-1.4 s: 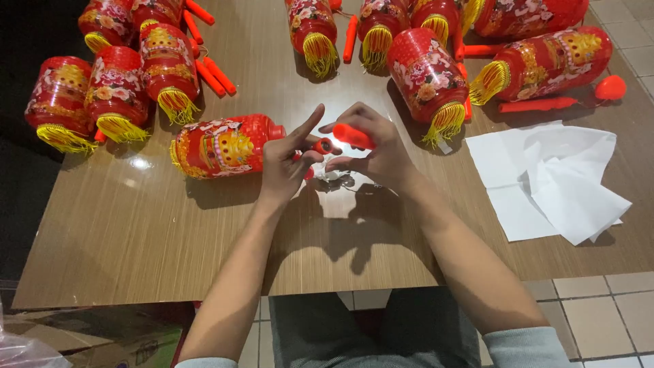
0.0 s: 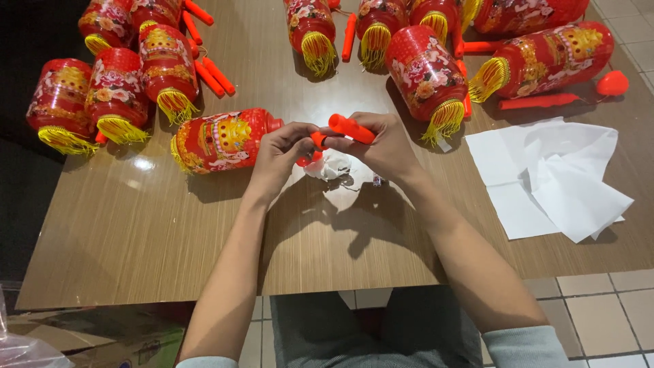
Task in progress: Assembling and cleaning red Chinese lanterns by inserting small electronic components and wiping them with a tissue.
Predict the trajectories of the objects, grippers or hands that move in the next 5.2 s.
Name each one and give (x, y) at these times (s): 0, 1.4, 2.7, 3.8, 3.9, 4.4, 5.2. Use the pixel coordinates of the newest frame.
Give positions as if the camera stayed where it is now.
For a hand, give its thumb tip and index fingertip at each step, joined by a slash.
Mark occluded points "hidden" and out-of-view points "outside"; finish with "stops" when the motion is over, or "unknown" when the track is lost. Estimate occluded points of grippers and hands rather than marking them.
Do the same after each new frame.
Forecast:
red tubular lantern handle: (352, 129) (352, 127) (292, 132) (317, 142) stops
small red handle screw cap: (319, 140) (329, 146) (245, 190) stops
round red lantern lid: (310, 157) (279, 161) stops
blue and white battery: hidden (385, 176) (385, 168) (348, 133) (345, 133) hidden hidden
blue and white battery: (377, 180) (377, 180) (377, 180) (377, 180) (377, 180) (372, 165) (336, 145)
left hand: (318, 137)/(321, 127) (329, 150)/(335, 136) (282, 121)/(308, 127) (335, 147)/(339, 123) (336, 146)/(341, 123) (329, 138)/(330, 119) (334, 143)/(335, 123)
right hand: (325, 144)/(327, 136) (336, 149)/(334, 137) (376, 193)/(383, 154) (352, 141)/(351, 125) (346, 147)/(346, 114) (368, 179)/(372, 155) (343, 140)/(345, 99)

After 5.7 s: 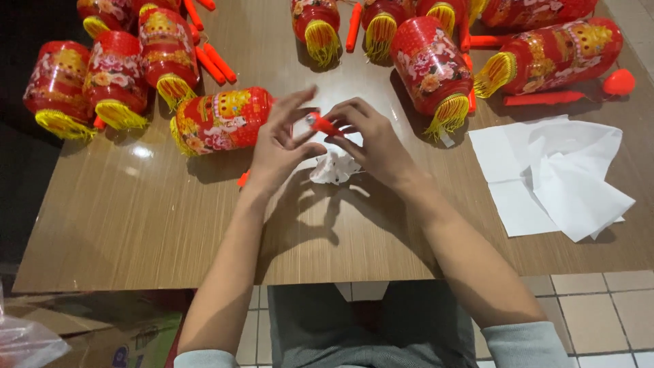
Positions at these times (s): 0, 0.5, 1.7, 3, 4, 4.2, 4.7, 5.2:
red tubular lantern handle: (327, 127) (328, 134) (357, 111) (357, 113) (346, 127) stops
small red handle screw cap: (243, 180) (255, 178) (312, 119) (314, 120) (309, 125) stops
round red lantern lid: (284, 152) (284, 152) (312, 146) (305, 150) stops
blue and white battery: (311, 120) (311, 126) (325, 108) (325, 119) hidden hidden hidden hidden
left hand: (333, 149)/(314, 90) (267, 183)/(264, 154) (305, 122)/(321, 109) (318, 122)/(324, 106) (323, 130)/(329, 114) stops
right hand: (327, 138)/(325, 119) (328, 147)/(323, 126) (355, 118)/(351, 94) (358, 121)/(353, 105) (347, 122)/(345, 131) (343, 137)/(354, 118) (340, 139)/(357, 120) (343, 136)/(352, 116)

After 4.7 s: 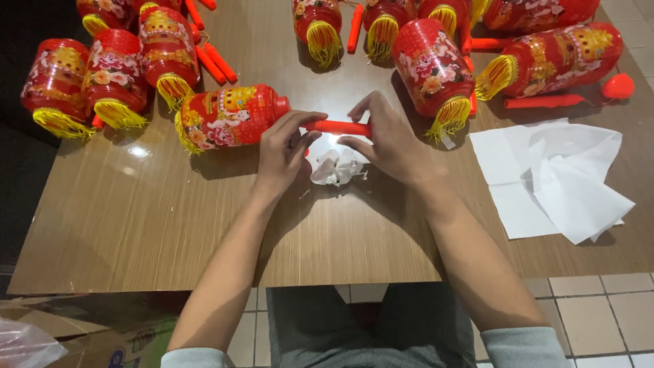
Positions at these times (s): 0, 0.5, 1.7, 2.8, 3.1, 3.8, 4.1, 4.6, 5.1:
red lantern with yellow tassel: (229, 117) (229, 117) (229, 117) (229, 117) (229, 117) (236, 118) (261, 106) (300, 112) (280, 95)
red tubular lantern handle: (341, 128) (341, 127) (338, 136) (346, 148) (345, 144) (355, 133) (369, 99) (398, 84) (388, 88)
small red handle screw cap: (308, 125) (307, 123) (305, 130) (315, 145) (315, 141) (331, 124) (356, 78) (401, 56) (386, 61)
round red lantern lid: (305, 152) (305, 152) hidden hidden hidden (306, 141) (323, 95) (347, 46) (328, 39)
left hand: (321, 129)/(328, 116) (320, 128)/(324, 115) (318, 134)/(320, 124) (327, 149)/(329, 138) (326, 148)/(327, 133) (304, 148)/(295, 111) (268, 133)/(242, 81) (256, 100)/(299, 93) (256, 107)/(257, 80)
right hand: (340, 140)/(357, 121) (343, 138)/(352, 117) (342, 122)/(350, 152) (338, 147)/(349, 159) (337, 144)/(340, 150) (349, 129)/(356, 149) (375, 100)/(361, 121) (415, 75)/(378, 84) (402, 82)/(371, 97)

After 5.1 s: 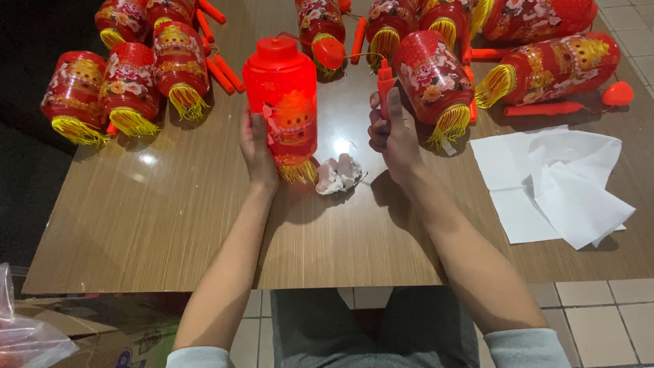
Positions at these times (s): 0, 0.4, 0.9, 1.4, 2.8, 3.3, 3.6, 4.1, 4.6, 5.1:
red lantern with yellow tassel: (283, 104) (280, 100) (290, 102) (291, 118) (260, 132) stops
red tubular lantern handle: (386, 97) (384, 96) (380, 91) (384, 91) (345, 144) (342, 139) stops
small red handle screw cap: (384, 72) (383, 71) (377, 67) (382, 67) (319, 144) (312, 140) (316, 142) (313, 140) (313, 140) (305, 145)
round red lantern lid: (329, 52) (330, 54) (340, 56) (334, 57) (314, 165) stops
left hand: (261, 116)/(262, 90) (277, 113)/(244, 85) (277, 118)/(256, 88) (255, 114)/(296, 103) (335, 153)/(316, 142) (329, 151)/(311, 139) (332, 155)/(315, 139) (329, 150)/(316, 136) (329, 153)/(314, 136) (326, 146)/(315, 138)
right hand: (400, 92)/(371, 106) (393, 92)/(370, 103) (384, 97)/(362, 101) (394, 95)/(367, 107) (335, 151)/(332, 135) (334, 148)/(339, 134) (335, 141)/(338, 133) (333, 141)/(335, 129) (329, 144)/(332, 131) (331, 150)/(333, 115)

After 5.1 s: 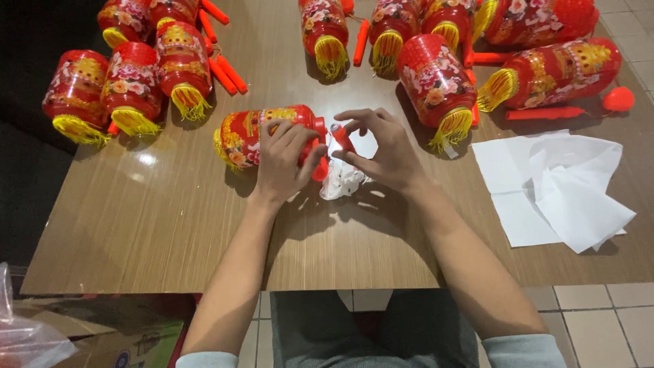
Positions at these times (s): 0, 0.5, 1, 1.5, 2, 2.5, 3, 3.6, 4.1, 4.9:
red tubular lantern handle: (343, 140) (325, 134) (270, 119) (314, 135) (355, 144) (410, 145) (407, 148) (391, 164) (392, 160) (376, 165)
small red handle screw cap: (310, 146) (293, 163) (275, 181) (275, 181) (275, 181) (275, 181) (281, 177) (346, 156) (350, 151) (345, 161)
round red lantern lid: (319, 169) (319, 169) (319, 169) (319, 169) (319, 169) (319, 169) (319, 169) (350, 165) (327, 159) hidden
blue and white battery: hidden hidden hidden hidden (392, 192) (415, 212) stops
blue and white battery: (335, 129) (345, 142) (353, 154) (372, 194) (382, 202) stops
left hand: (330, 148)/(319, 140) (318, 139)/(311, 124) (252, 120)/(249, 111) (310, 137)/(300, 127) (346, 156)/(342, 142) (308, 151)/(292, 153) (282, 179)/(278, 172) (343, 166)/(352, 149) (349, 158)/(356, 143) (352, 168)/(358, 152)
right hand: (335, 151)/(338, 117) (339, 133)/(343, 124) (354, 160)/(351, 150) (379, 196)/(374, 186) (382, 184)/(383, 169) (423, 131)/(404, 128) (412, 133)/(392, 132) (377, 167)/(377, 146) (379, 165)/(385, 149) (375, 163)/(376, 155)

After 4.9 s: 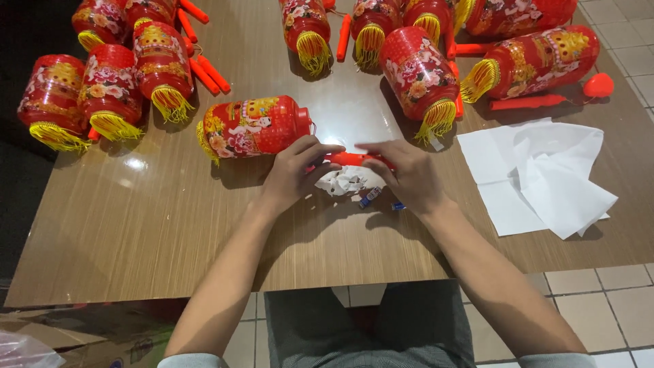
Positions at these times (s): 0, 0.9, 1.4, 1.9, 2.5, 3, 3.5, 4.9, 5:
left hand: (337, 164)/(343, 148) (329, 156)/(335, 147) (330, 158)/(333, 151) (332, 160)/(332, 157) (333, 161)/(334, 154) (334, 162)/(335, 151) (332, 159)/(334, 151) (323, 155)/(334, 149) (325, 157)/(336, 145)
right hand: (359, 158)/(361, 150) (361, 161)/(363, 150) (362, 163)/(364, 150) (367, 161)/(365, 150) (360, 159)/(362, 147) (361, 156)/(363, 149) (365, 157)/(366, 155) (372, 149)/(380, 172) (361, 165)/(368, 133)

